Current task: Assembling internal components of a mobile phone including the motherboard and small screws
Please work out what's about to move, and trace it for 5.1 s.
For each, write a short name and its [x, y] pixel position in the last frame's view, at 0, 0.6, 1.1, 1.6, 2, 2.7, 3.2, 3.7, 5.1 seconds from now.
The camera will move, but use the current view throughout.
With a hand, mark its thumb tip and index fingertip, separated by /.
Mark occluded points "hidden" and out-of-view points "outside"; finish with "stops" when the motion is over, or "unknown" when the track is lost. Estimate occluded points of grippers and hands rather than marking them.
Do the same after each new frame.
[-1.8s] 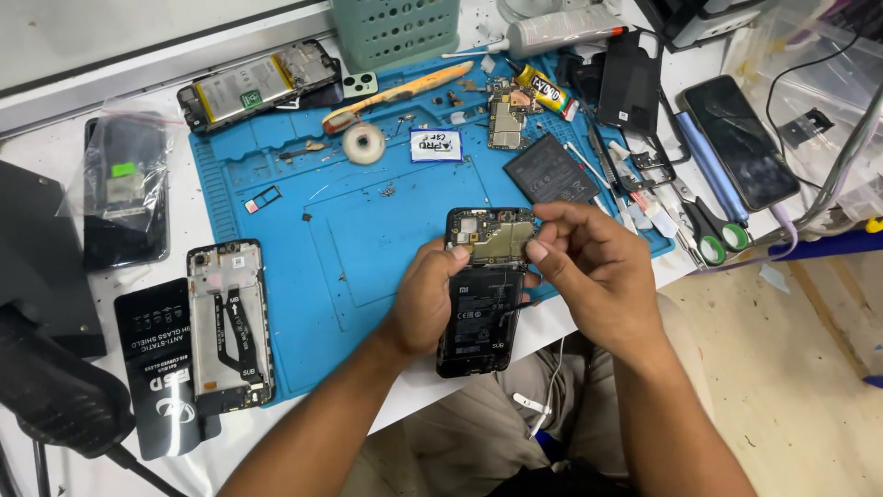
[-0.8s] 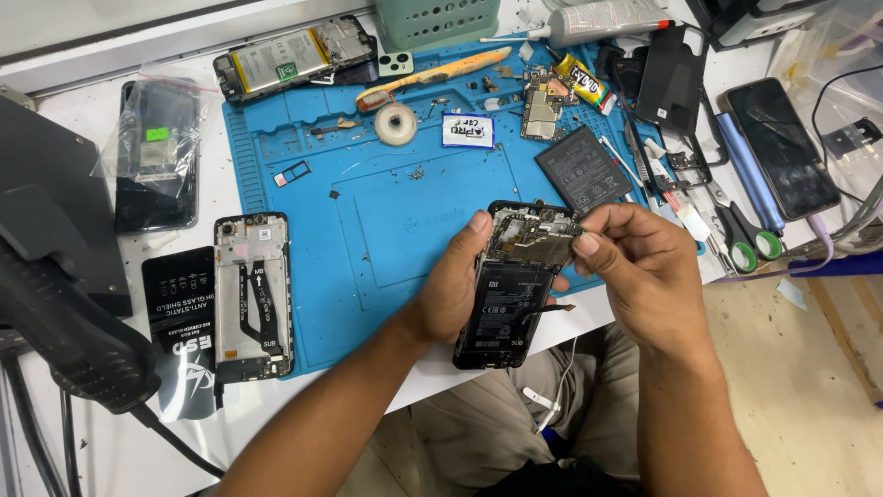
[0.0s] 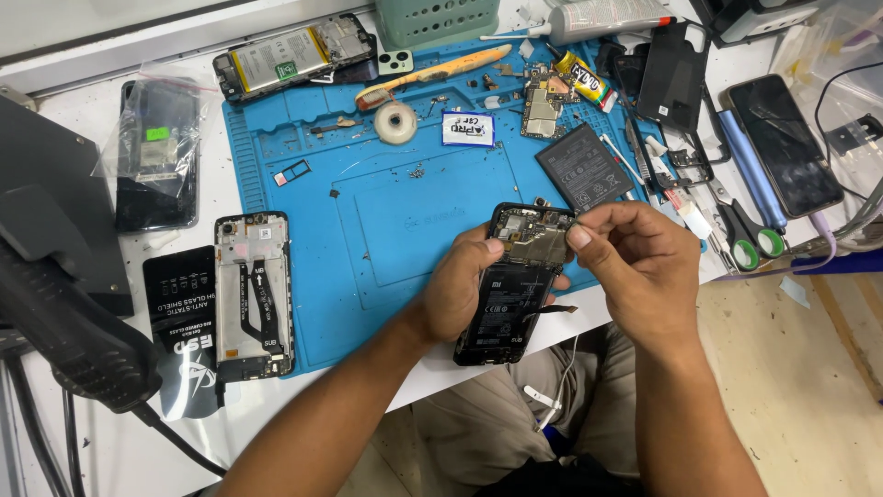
left hand: [508, 249]/[549, 239] [504, 251]/[550, 232] [512, 253]/[535, 223] [510, 250]/[538, 228] [509, 247]/[539, 233] [500, 246]/[538, 244] [498, 243]/[530, 249] [502, 240]/[529, 255] [522, 252]/[540, 251]
right hand: [574, 231]/[586, 220] [574, 235]/[584, 214] [556, 262]/[576, 210] [557, 264]/[575, 211] [558, 266]/[581, 211] [579, 267]/[583, 216] [580, 261]/[583, 218] [561, 283]/[584, 225] [554, 275]/[569, 225]

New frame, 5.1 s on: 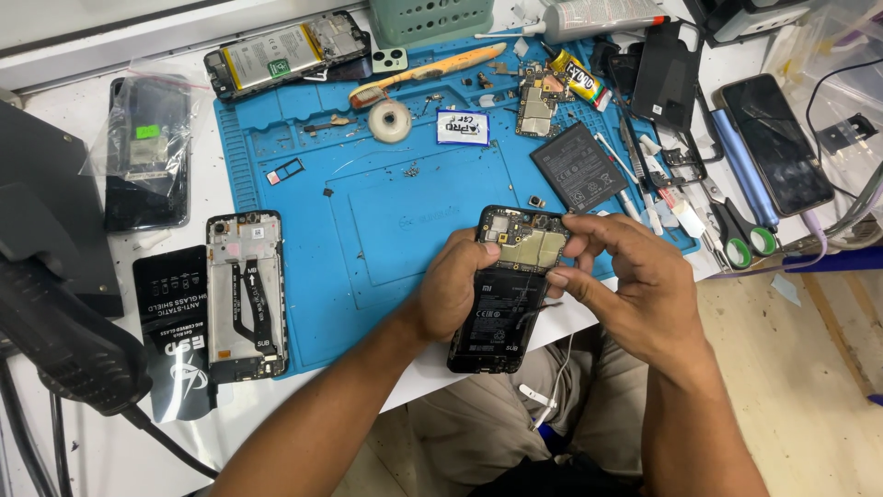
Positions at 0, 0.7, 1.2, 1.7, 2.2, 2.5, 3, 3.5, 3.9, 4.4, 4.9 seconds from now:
left hand: [519, 249]/[537, 248] [515, 248]/[531, 246] [510, 244]/[522, 258] [505, 245]/[520, 254] [516, 261]/[519, 230] [522, 266]/[530, 229] [503, 285]/[520, 240] [513, 249]/[531, 249] [507, 240]/[519, 248] [522, 230]/[531, 250] [519, 226]/[522, 245]
right hand: [551, 272]/[566, 222] [547, 276]/[558, 219] [555, 278]/[562, 219] [556, 279]/[561, 217] [549, 288]/[567, 219] [549, 281]/[566, 218] [552, 277]/[578, 217] [547, 277]/[591, 217] [536, 276]/[565, 211] [528, 272]/[561, 199] [523, 253]/[551, 190]

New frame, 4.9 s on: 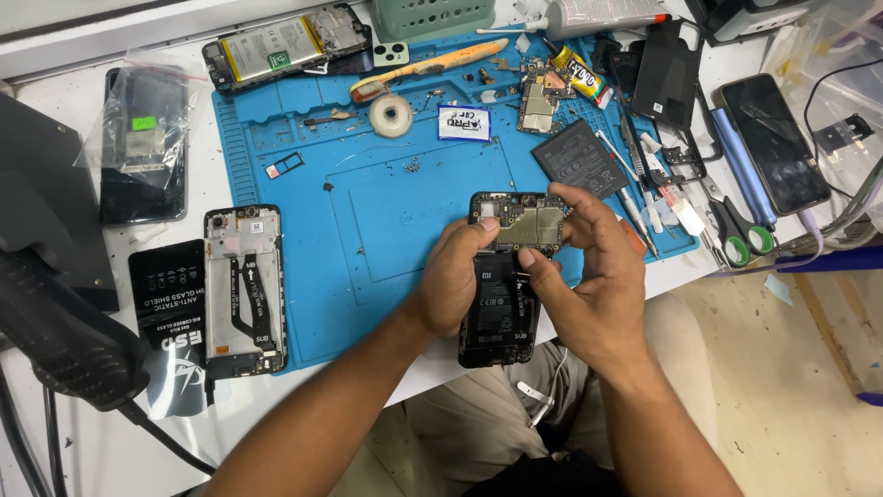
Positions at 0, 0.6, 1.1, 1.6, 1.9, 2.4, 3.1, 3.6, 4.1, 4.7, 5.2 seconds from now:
phone motherboard with metal shields: [524, 224] [528, 222] [525, 220] [529, 229] [531, 232] [529, 233] [528, 233] [526, 237] stops
left hand: [525, 221]/[528, 240] [517, 223]/[525, 238] [509, 220]/[527, 236] [502, 221]/[531, 238] [503, 223]/[545, 238] [492, 224]/[554, 241] [493, 224]/[549, 237] [497, 233]/[540, 244] [498, 236]/[533, 253] [473, 202]/[563, 235] [497, 244]/[540, 246]
right hand: [528, 249]/[557, 185] [535, 243]/[562, 181] [536, 239]/[561, 174] [544, 260]/[573, 188] [549, 266]/[570, 201] [550, 267]/[570, 206] [544, 268]/[567, 209] [545, 270]/[561, 210] [544, 268]/[563, 210] [544, 268]/[568, 212] [544, 269]/[568, 217]

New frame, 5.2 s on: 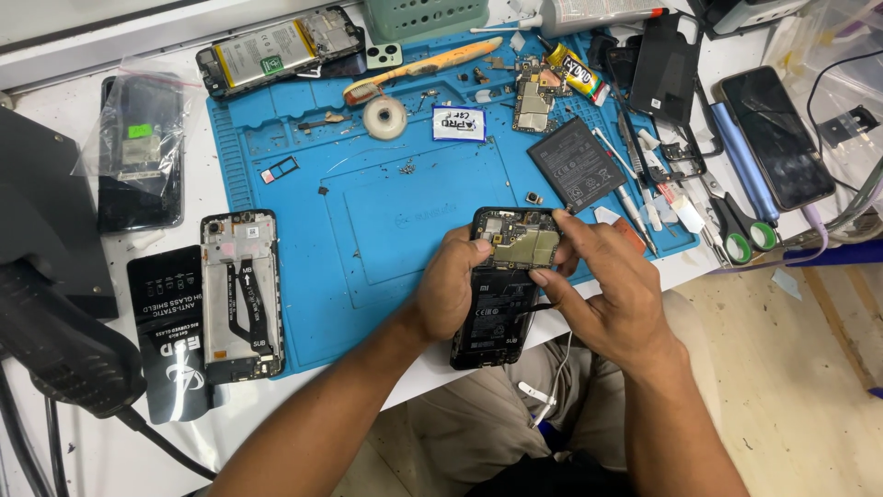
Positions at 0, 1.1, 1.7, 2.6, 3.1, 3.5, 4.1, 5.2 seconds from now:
left hand: [489, 245]/[533, 246] [496, 235]/[532, 256] [501, 237]/[531, 254] [508, 244]/[528, 256] [514, 248]/[528, 256] [517, 250]/[525, 258] [515, 250]/[518, 265] [518, 248]/[517, 266]
right hand: [537, 270]/[559, 217] [532, 274]/[559, 224] [535, 274]/[558, 222] [531, 271]/[553, 221] [530, 267]/[549, 215] [537, 266]/[548, 213] [540, 268]/[551, 232] [555, 279]/[565, 239]

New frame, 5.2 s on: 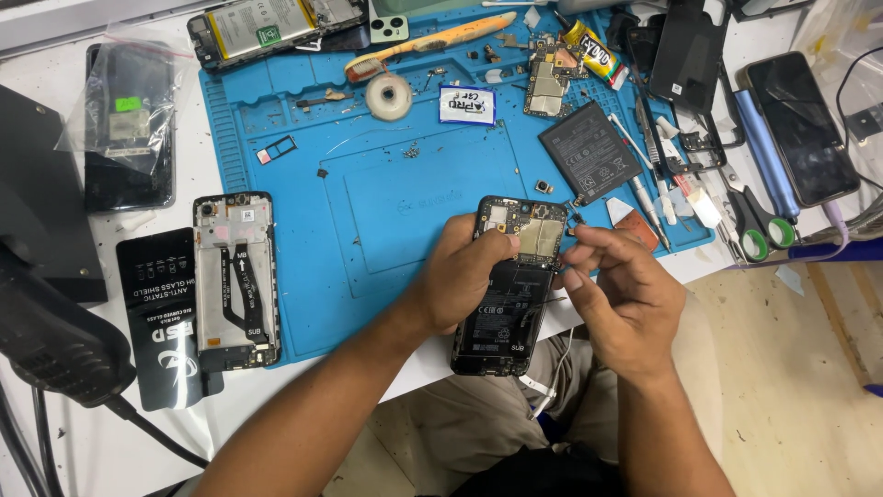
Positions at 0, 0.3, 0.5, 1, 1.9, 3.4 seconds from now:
open black phone chassis with battery: [508, 287] [509, 289] [504, 280] [489, 260] [502, 248] [505, 254]
phone motherboard with metal shields: [530, 233] [530, 235] [518, 223] [493, 196] [510, 192] [517, 202]
left hand: [530, 241]/[529, 259] [541, 239]/[540, 257] [529, 230]/[529, 246] [494, 198]/[487, 210] [489, 216]/[508, 192] [493, 226]/[516, 200]
right hand: [566, 273]/[579, 232] [556, 268]/[573, 237] [564, 269]/[572, 235] [537, 280]/[509, 266] [545, 280]/[522, 261] [544, 289]/[524, 269]

